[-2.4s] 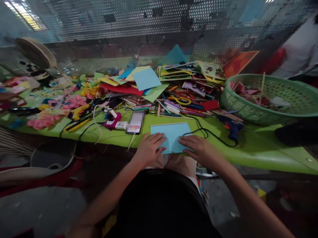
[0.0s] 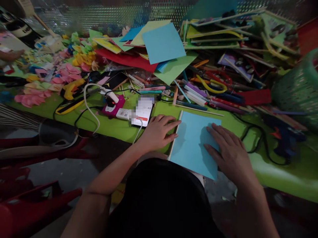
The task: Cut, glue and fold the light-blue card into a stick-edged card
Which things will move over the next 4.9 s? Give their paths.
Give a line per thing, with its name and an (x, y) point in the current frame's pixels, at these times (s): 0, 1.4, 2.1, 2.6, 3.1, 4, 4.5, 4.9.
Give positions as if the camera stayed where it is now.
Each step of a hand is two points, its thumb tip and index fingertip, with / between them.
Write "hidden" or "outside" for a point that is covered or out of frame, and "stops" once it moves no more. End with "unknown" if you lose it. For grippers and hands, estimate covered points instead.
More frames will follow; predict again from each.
light-blue card with stick edge: (196, 143) (197, 142) (189, 139) stops
left hand: (177, 134)/(181, 121) (171, 131)/(177, 121) (184, 150)/(185, 133) (176, 126)/(177, 116) (178, 127)/(178, 115) (182, 133)/(181, 117) (178, 130)/(178, 115) (178, 128)/(178, 114)
right hand: (207, 144)/(207, 127) (211, 150)/(213, 137) (213, 165)/(210, 150) (201, 138)/(201, 124) (200, 136)/(200, 124) (197, 137)/(197, 123) (201, 137)/(202, 123) (202, 135)/(202, 123)

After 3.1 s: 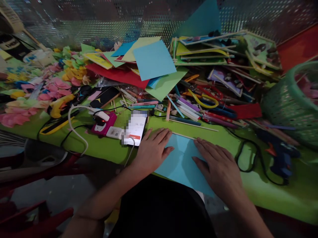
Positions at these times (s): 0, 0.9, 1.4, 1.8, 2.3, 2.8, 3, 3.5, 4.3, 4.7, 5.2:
left hand: (173, 146)/(173, 132) (177, 153)/(175, 134) (173, 150)/(172, 133) (173, 147)/(172, 131) (174, 148)/(173, 132) (174, 149)/(174, 133) (174, 149)/(173, 133) (176, 153)/(176, 135) (175, 149)/(174, 133) stops
right hand: (196, 155)/(195, 142) (193, 156)/(192, 141) (197, 157)/(197, 141) (197, 154)/(197, 141) (218, 160)/(217, 145) (205, 160)/(205, 142) (204, 160)/(205, 142) (185, 156)/(184, 136) (182, 155)/(180, 136) (202, 154)/(202, 139) (199, 169)/(201, 150)

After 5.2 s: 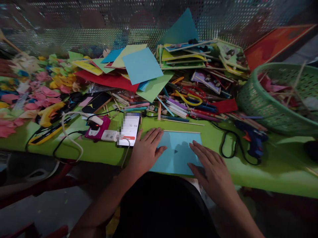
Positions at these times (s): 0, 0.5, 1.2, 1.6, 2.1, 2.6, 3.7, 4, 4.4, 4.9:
light-blue card with stick edge: (176, 152) (188, 160) (189, 156) (187, 155) (183, 156) stops
thin wooden stick: (182, 122) (182, 122) (184, 122) (190, 125) (223, 107) (211, 120) (189, 128) (189, 128) (189, 129) (192, 126)
left hand: (166, 146)/(164, 132) (167, 173)/(170, 163) (169, 150)/(171, 138) (169, 147)/(169, 137) (170, 142)/(172, 132) (175, 130)/(175, 132) (160, 126)/(161, 125) (160, 127)/(162, 126) (162, 127)/(163, 127) (162, 125)/(163, 127)
right hand: (191, 161)/(190, 143) (188, 158)/(183, 142) (197, 124)/(196, 125) (200, 126)/(199, 127) (199, 128)/(201, 127) (208, 122)/(213, 113) (194, 125)/(190, 127) (192, 126)/(188, 127) (190, 126)/(187, 127) (202, 124)/(200, 127)

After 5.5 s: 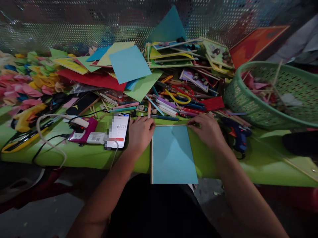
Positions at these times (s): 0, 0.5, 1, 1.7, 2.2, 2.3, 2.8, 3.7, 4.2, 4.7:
thin wooden stick: (182, 125) (181, 125) (189, 122) (179, 108) (147, 84) (140, 79) (143, 74) (154, 86) (150, 90) (151, 90)
left hand: (152, 125)/(153, 127) (152, 125)/(154, 124) (185, 124)/(185, 125) (171, 109)/(173, 112) (146, 86)/(148, 90) (138, 83)/(141, 87) (141, 83)/(141, 86) (155, 89)/(153, 93) (153, 91)/(152, 96) (153, 91)/(150, 97)
right hand: (189, 123)/(188, 125) (190, 123)/(189, 126) (192, 123)/(189, 125) (204, 114)/(200, 114) (183, 111)/(179, 108) (179, 110)/(175, 103) (170, 119)/(165, 113) (161, 92)/(159, 92) (160, 96)/(162, 91) (169, 77)/(169, 75)

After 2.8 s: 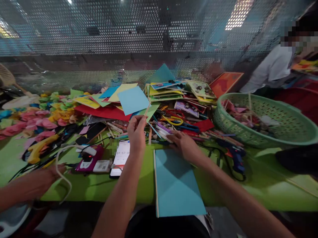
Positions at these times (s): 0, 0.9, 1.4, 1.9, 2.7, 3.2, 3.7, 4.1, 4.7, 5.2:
thin wooden stick: (147, 110) (155, 117) (152, 120) (153, 119) (172, 124) (172, 125) (172, 130) (173, 131) (172, 134) (165, 128)
orange-handled cutters: (163, 109) (163, 109) (165, 112) (168, 109) (187, 133) (195, 135) (183, 133) (182, 133) (182, 133) (187, 131)
left hand: (146, 117)/(146, 118) (156, 119)/(155, 122) (155, 120)/(153, 124) (155, 120)/(152, 125) (173, 127)/(170, 129) (173, 127)/(173, 129) (175, 130)/(173, 132) (173, 132)/(174, 133) (173, 134)/(175, 134) (169, 129)/(171, 129)
right hand: (171, 143)/(166, 137) (161, 119)/(159, 119) (160, 122)/(161, 118) (166, 108)/(166, 107) (179, 133)/(175, 125) (183, 134)/(179, 131) (177, 142)/(174, 136) (178, 142)/(175, 136) (178, 141)/(177, 138) (180, 134)/(183, 133)

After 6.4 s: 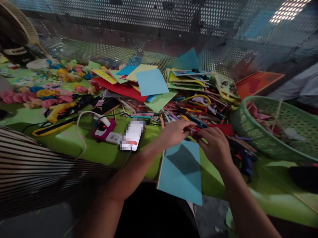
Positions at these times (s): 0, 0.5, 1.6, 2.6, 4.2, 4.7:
thin wooden stick: (189, 132) (181, 139) (184, 141) (183, 138) (184, 135) (184, 135)
dark blue hot glue gun: (245, 158) (245, 158) (245, 158) (245, 158) (277, 165) (263, 168)
left hand: (187, 130)/(197, 124) (167, 152)/(171, 146) (175, 156)/(174, 144) (172, 154)/(174, 143) (171, 164)/(174, 154) (174, 170)/(176, 156)
right hand: (196, 135)/(193, 136) (194, 143)/(191, 143) (195, 143)/(191, 142) (200, 142)/(198, 144) (270, 173)/(277, 167) (258, 174)/(240, 165)

